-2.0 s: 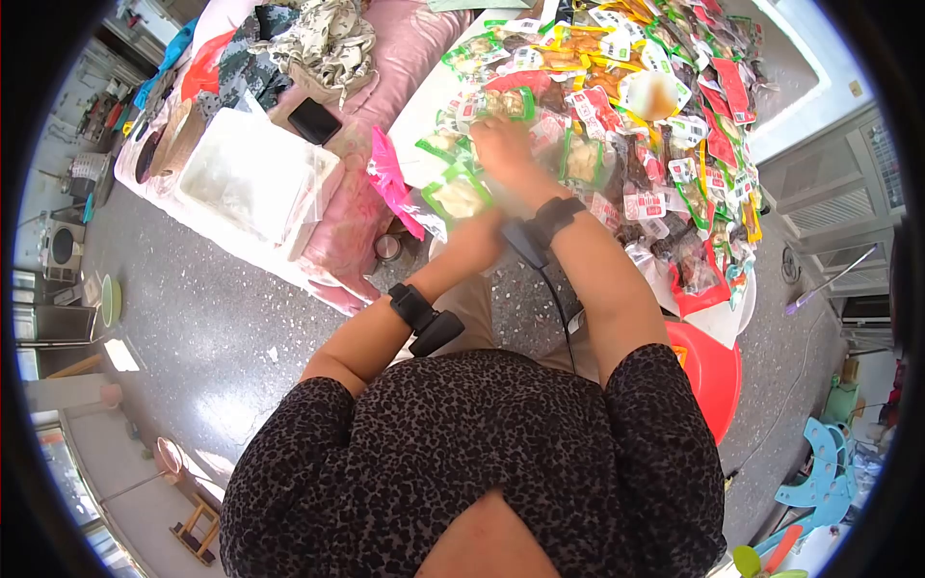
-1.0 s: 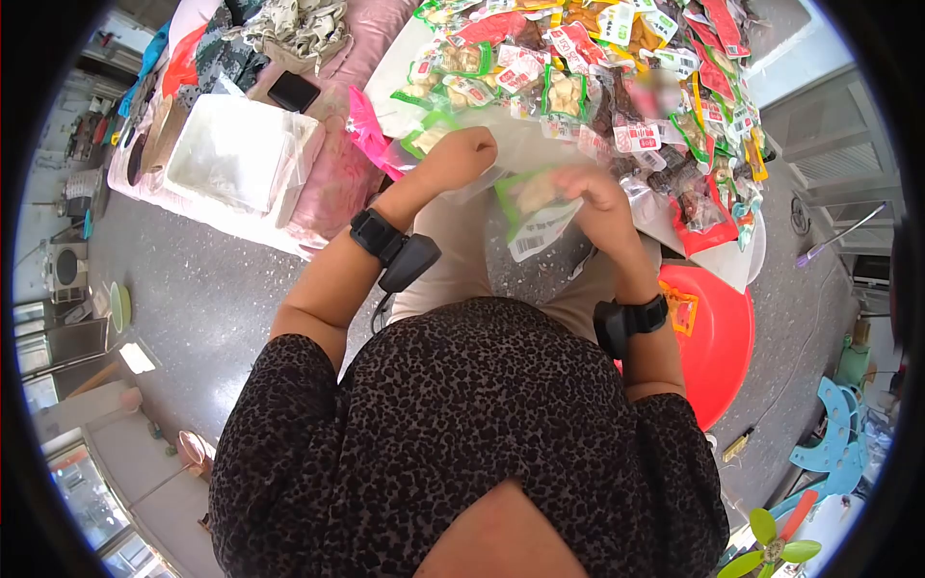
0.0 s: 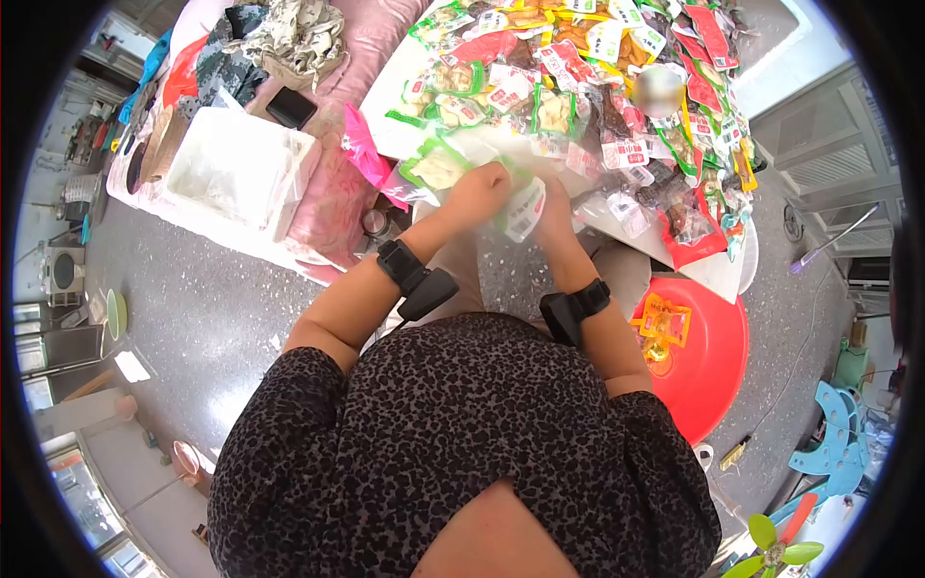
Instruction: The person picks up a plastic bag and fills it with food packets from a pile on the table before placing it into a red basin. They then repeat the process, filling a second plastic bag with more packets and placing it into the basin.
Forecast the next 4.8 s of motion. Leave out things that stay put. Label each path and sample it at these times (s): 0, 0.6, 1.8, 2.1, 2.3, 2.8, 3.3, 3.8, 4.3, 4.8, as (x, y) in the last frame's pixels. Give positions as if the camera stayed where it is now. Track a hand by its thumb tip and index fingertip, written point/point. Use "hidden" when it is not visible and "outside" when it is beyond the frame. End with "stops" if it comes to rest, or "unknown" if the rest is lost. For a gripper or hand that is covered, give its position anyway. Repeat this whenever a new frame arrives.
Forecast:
clear plastic zip bag: (445, 171) (454, 178) (465, 149) (467, 150) (467, 150) (469, 150) (462, 149) stops
green-edged food packet: (522, 205) (482, 167) (469, 140) (474, 140) (474, 140) (475, 140) (469, 140) stops
left hand: (506, 183)/(503, 186) (523, 187)/(518, 187) (516, 165)/(514, 166) (519, 172)/(515, 172) (518, 175)/(516, 175) (520, 176)/(518, 175) (518, 177)/(514, 177) (515, 181)/(514, 179) (517, 188)/(513, 187) (510, 200)/(509, 193)
right hand: (532, 182)/(524, 171) (526, 189)/(521, 191) (546, 176)/(539, 172) (678, 193)/(676, 187) (730, 236)/(737, 238) (704, 243)/(719, 245) (586, 164)/(597, 138) (569, 136)/(571, 134) (530, 123)/(536, 120) (475, 82)/(468, 72)

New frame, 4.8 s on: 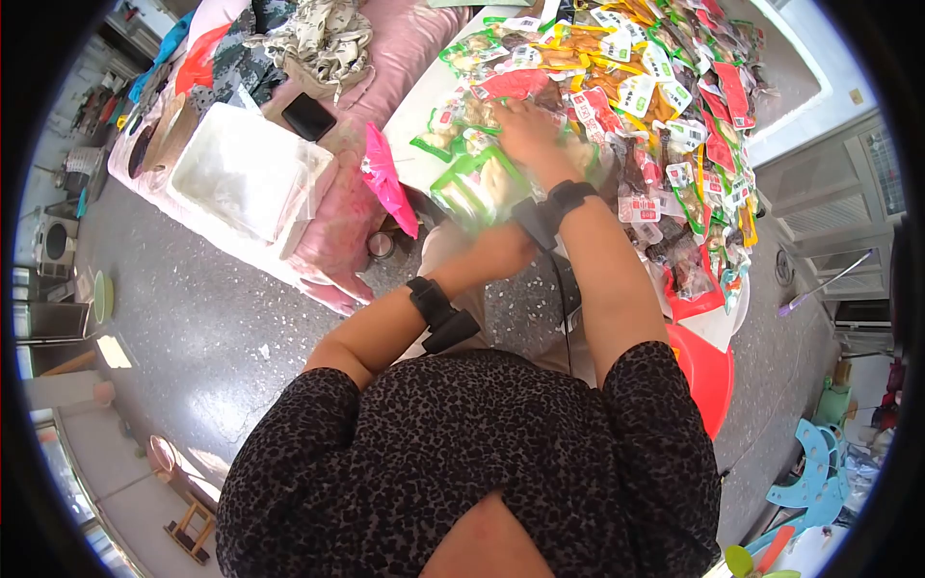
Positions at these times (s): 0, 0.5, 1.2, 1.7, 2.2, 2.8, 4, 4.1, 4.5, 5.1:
green-edged food packet: (487, 113) (512, 86) (562, 101) (555, 129) (538, 139) stops
green-edged food packet: hidden hidden hidden hidden hidden hidden (684, 212) (657, 225) (592, 273) (586, 267)
left hand: (531, 248)/(529, 240) (532, 243)/(530, 242) (536, 237)/(534, 237) (544, 229)/(540, 228) (541, 228)/(537, 227) (544, 228)/(542, 229) (551, 233)/(546, 234) (550, 236)/(545, 235) (545, 241)/(540, 239) (546, 242)/(540, 240)
right hand: (507, 122)/(501, 110) (544, 88)/(546, 88) (588, 108)/(586, 117) (607, 120)/(602, 128) (713, 149)/(714, 148) (728, 150)/(736, 160) (708, 221)/(712, 206) (682, 228)/(683, 215) (613, 262)/(606, 251) (608, 265)/(603, 251)

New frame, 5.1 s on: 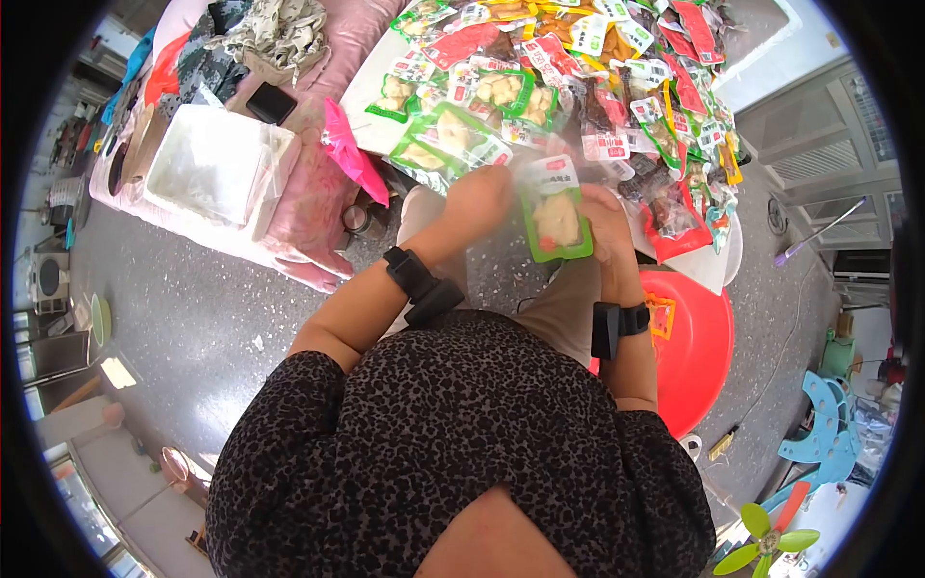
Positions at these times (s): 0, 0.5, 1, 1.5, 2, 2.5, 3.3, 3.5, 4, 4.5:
clear plastic zip bag: (449, 149) (449, 151) (448, 153) (450, 150) (450, 145) (447, 148) (456, 158) (456, 158) (454, 159) (471, 169)
green-edged food packet: (554, 208) (526, 214) (552, 208) (563, 183) (557, 149) (559, 182) (487, 150) (480, 151) (446, 156) (438, 150)
left hand: (506, 185)/(501, 184) (510, 183)/(504, 184) (508, 174)/(503, 175) (512, 180)/(514, 169) (509, 165)/(507, 162) (505, 170)/(509, 151) (528, 189)/(523, 179) (527, 188)/(523, 181) (518, 182)/(523, 167) (519, 161)/(530, 149)
right hand: (576, 203)/(570, 190) (536, 214)/(529, 202) (562, 220)/(561, 216) (588, 186)/(598, 169) (587, 166)/(613, 145) (595, 180)/(598, 165) (520, 189)/(516, 177) (515, 197)/(511, 194) (507, 194)/(503, 189) (497, 214)/(497, 209)

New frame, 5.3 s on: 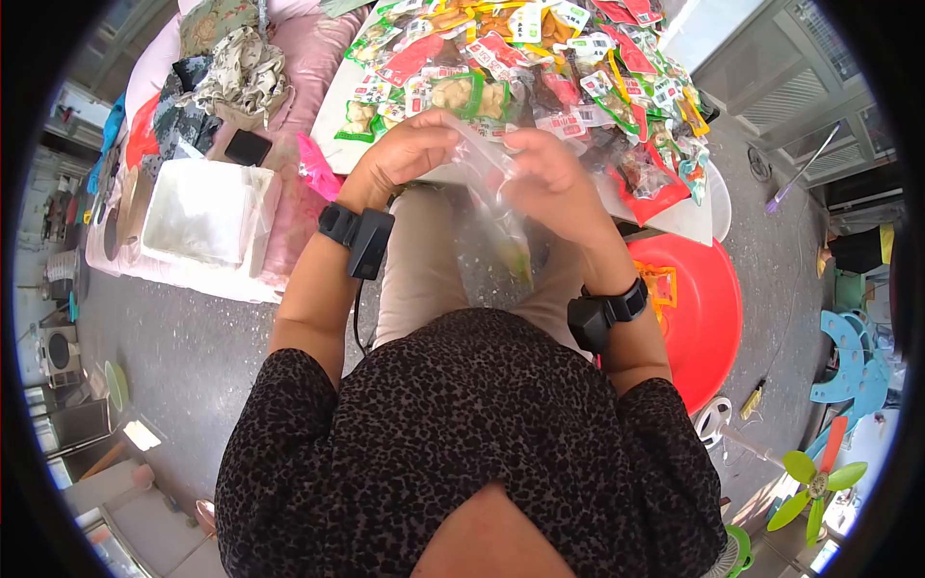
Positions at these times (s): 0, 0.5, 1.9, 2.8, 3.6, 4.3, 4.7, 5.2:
clear plastic zip bag: (494, 202) (548, 245) (686, 373) (649, 338) stops
clear plastic zip bag: hidden hidden hidden hidden hidden hidden (230, 193) (251, 155)
left hand: (455, 133)/(461, 132) (547, 226)/(548, 226) (478, 236)/(479, 234) (463, 222)/(464, 219) (245, 192)/(235, 184) (239, 213)/(233, 214) (237, 204)/(232, 209) (260, 179)/(262, 181)
right hand: (507, 189)/(503, 142) (568, 272)/(565, 251) (694, 376)/(691, 367) (618, 234)/(612, 232) (569, 230)/(565, 227) (568, 231)/(564, 228) (564, 230)/(560, 226) (544, 221)/(538, 218)

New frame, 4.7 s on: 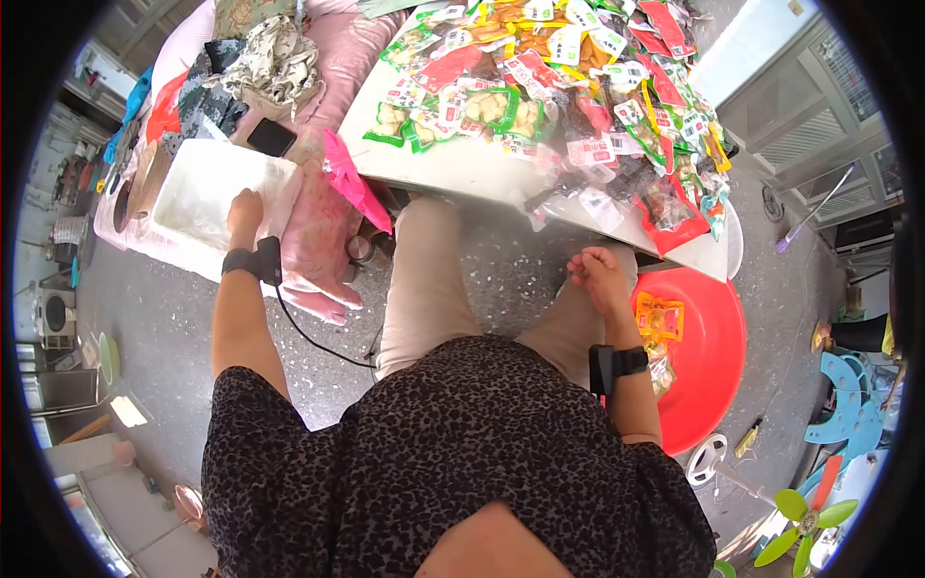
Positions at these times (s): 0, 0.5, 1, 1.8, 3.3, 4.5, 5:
clear plastic zip bag: (249, 181) (280, 141) (453, 230) (451, 226) (446, 227) (457, 216) (445, 241)
dark food packets with red-and-white labels: (556, 194) (556, 194) (556, 194) (556, 194) (556, 194) (548, 192) (527, 192)
left hand: (255, 193)/(249, 198) (286, 167)/(288, 170) (498, 240)/(498, 246) (490, 244)/(493, 250) (486, 236)/(481, 234) (504, 218)/(507, 208) (464, 200)/(468, 205)
right hand: (586, 255)/(583, 251) (569, 244)/(563, 240) (502, 229)/(497, 229) (503, 234)/(495, 238) (494, 232)/(485, 229) (527, 219)/(520, 220) (573, 210)/(574, 191)

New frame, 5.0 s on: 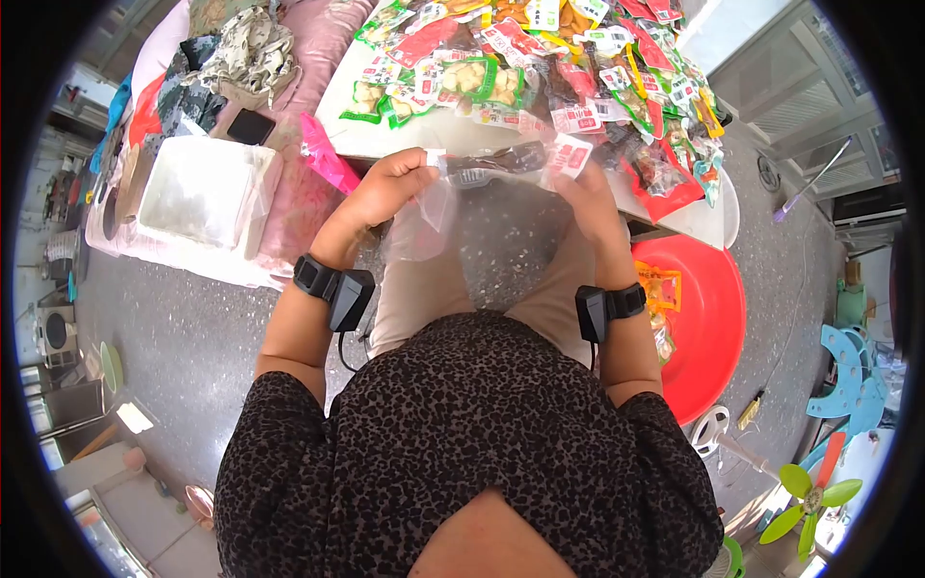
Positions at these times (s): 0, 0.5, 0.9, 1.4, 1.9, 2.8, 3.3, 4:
clear plastic zip bag: (422, 214) (392, 187) (411, 195) (438, 201) (449, 151) (472, 150) (448, 148) (447, 144)
dark food packets with red-and-white labels: (509, 160) (529, 193) (522, 215) (491, 210) (461, 154) (474, 145) (455, 146) (453, 138)
left hand: (439, 170)/(444, 176) (444, 192)/(437, 180) (461, 202)/(455, 150) (491, 200)/(491, 176) (513, 188)/(518, 172) (525, 180)/(525, 169) (513, 176)/(512, 164) (508, 156)/(502, 147)
right hand: (556, 175)/(557, 156) (568, 189)/(568, 180) (561, 209)/(561, 205) (526, 206)/(521, 201) (483, 181)/(471, 173) (526, 174)/(514, 171) (513, 162)/(503, 164) (629, 165)/(633, 163)

